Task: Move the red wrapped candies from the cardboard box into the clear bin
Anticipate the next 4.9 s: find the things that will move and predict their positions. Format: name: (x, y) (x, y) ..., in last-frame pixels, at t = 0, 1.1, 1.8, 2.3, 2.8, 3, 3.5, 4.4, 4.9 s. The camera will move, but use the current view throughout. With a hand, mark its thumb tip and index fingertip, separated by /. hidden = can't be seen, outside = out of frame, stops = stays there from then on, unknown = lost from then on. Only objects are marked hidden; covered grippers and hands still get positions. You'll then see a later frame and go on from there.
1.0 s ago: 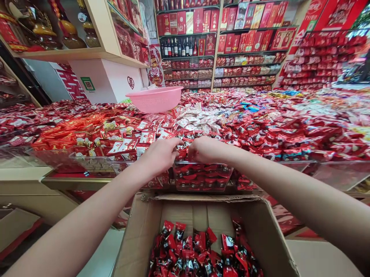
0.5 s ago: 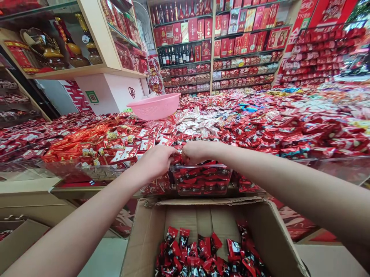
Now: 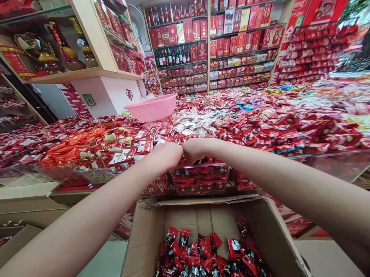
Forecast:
red and black wrapped candy: hidden hidden (201, 235) (203, 219) (199, 232) (204, 239) (208, 218) (216, 243) (218, 245)
left hand: (176, 161)/(178, 160) (203, 274)/(207, 236) (202, 231)/(199, 217) (199, 216)/(194, 207) (205, 234)/(196, 208) (212, 244)/(200, 207) (210, 227)/(201, 198) (203, 171)/(192, 171) (199, 162)/(191, 168)
right hand: (191, 164)/(188, 159) (216, 275)/(204, 241) (204, 240)/(203, 236) (210, 218)/(208, 217) (208, 240)/(201, 229) (209, 236)/(205, 236) (216, 214)/(213, 218) (219, 238)/(221, 244) (221, 240)/(222, 246)

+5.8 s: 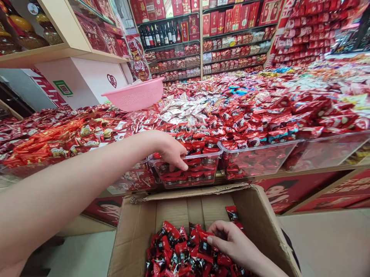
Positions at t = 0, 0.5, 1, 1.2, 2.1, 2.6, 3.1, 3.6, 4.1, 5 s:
red and black wrapped candy: (205, 242) (205, 242) (204, 243) (204, 244) (205, 245) (205, 248) (206, 249) stops
left hand: (186, 171)/(179, 166) (179, 170)/(183, 157) (181, 166)/(180, 159) (182, 163)/(184, 154) (198, 160)/(208, 152) (198, 160)/(217, 148) (202, 164)/(210, 153) (206, 161)/(211, 155) (208, 159)/(218, 149) (188, 162)/(188, 159)
right hand: (208, 237)/(210, 242) (209, 238)/(210, 241) (207, 239)/(209, 243) (207, 239)/(209, 243) (208, 243)/(209, 245) (208, 247)/(209, 248) (209, 249)/(210, 250) (210, 250)/(209, 250) stops

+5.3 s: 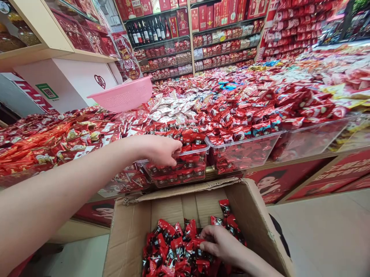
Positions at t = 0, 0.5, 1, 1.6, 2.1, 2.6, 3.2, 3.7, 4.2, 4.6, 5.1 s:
red and black wrapped candy: (198, 247) (199, 247) (199, 248) (200, 249) (196, 189) (159, 148) (152, 151) (154, 154) (154, 154) hidden hidden
left hand: (175, 164)/(176, 159) (177, 164)/(180, 160) (178, 164)/(180, 157) (178, 163)/(181, 160) (137, 198)/(138, 194) (151, 221)/(155, 221) (157, 229)/(163, 231) (159, 233)/(164, 232) (163, 254)/(167, 253) (167, 224)/(168, 213) (170, 217)/(176, 213)
right hand: (202, 246)/(203, 246) (203, 246)/(203, 245) (203, 249)/(203, 248) (202, 247)/(202, 248) (195, 184)/(193, 183) (152, 143)/(153, 144) (147, 148)/(146, 151) (143, 153)/(142, 154) (191, 254)/(181, 238) (182, 217)/(183, 212) (183, 216)/(183, 213)

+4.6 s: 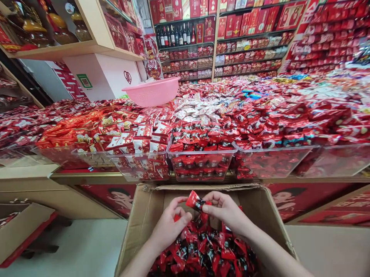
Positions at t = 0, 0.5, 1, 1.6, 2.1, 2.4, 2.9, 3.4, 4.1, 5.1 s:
red and black wrapped candy: (197, 202) (196, 205) (195, 206) (196, 140) (187, 143) (188, 146) (187, 146) (187, 145) (187, 147) hidden
red and black wrapped candy: hidden hidden hidden hidden hidden hidden hidden hidden (181, 233) (180, 212)
left hand: (188, 212)/(188, 204) (194, 206)/(197, 204) (196, 213)/(190, 199) (190, 223)/(189, 222) (189, 224)/(189, 224) (189, 224)/(190, 225) (189, 222)/(190, 225) (190, 226)/(192, 227) (192, 232)/(193, 231) (189, 214)/(181, 187)
right hand: (203, 209)/(203, 205) (207, 207)/(206, 205) (203, 216)/(204, 208) (201, 139)/(199, 137) (190, 138)/(187, 138) (190, 144)/(186, 145) (189, 145)/(187, 147) (188, 143)/(186, 145) (189, 147)/(184, 147) (189, 207)/(187, 209)

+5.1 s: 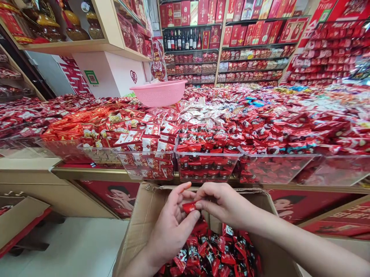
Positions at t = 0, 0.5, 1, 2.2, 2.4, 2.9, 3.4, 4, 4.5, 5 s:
red and black wrapped candy: (189, 209) (163, 161) (180, 137) (187, 144) stops
left hand: (198, 212)/(190, 185) (169, 165)/(165, 156) (185, 138)/(185, 133) (185, 147)/(183, 147) (185, 146)/(183, 148) (184, 146)/(185, 145) (184, 145)/(186, 145) (183, 142)/(185, 142) (183, 145)/(184, 146) (183, 146)/(188, 146)
right hand: (198, 204)/(196, 206) (195, 144)/(193, 142) (199, 144)/(197, 143) (199, 144)/(193, 145) (199, 145)/(194, 146) (199, 146)/(195, 146) (200, 146)/(196, 146) (201, 139)/(195, 140) (200, 143)/(196, 144) (200, 143)/(195, 145)

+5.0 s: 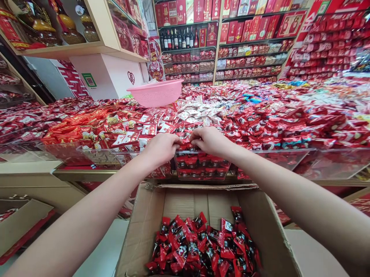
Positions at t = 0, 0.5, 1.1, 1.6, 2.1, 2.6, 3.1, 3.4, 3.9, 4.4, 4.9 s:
red and black wrapped candy: hidden hidden hidden hidden hidden (204, 227) (207, 207) (218, 189) (204, 145) stops
left hand: (178, 145)/(183, 145) (178, 147)/(184, 146) (179, 145)/(184, 142) (179, 143)/(185, 138) (198, 248)/(202, 219) (198, 229)/(199, 223) (209, 216)/(209, 203) (201, 220)/(202, 207) (188, 233)/(190, 227) (185, 240)/(187, 234) (186, 238)/(189, 230)
right hand: (195, 142)/(190, 143) (194, 143)/(191, 144) (194, 145)/(191, 144) (195, 142)/(193, 141) (209, 254)/(199, 226) (210, 233)/(204, 224) (214, 205)/(213, 201) (225, 187)/(223, 181) (210, 143)/(207, 142) (208, 145)/(206, 146) (209, 146)/(207, 148)

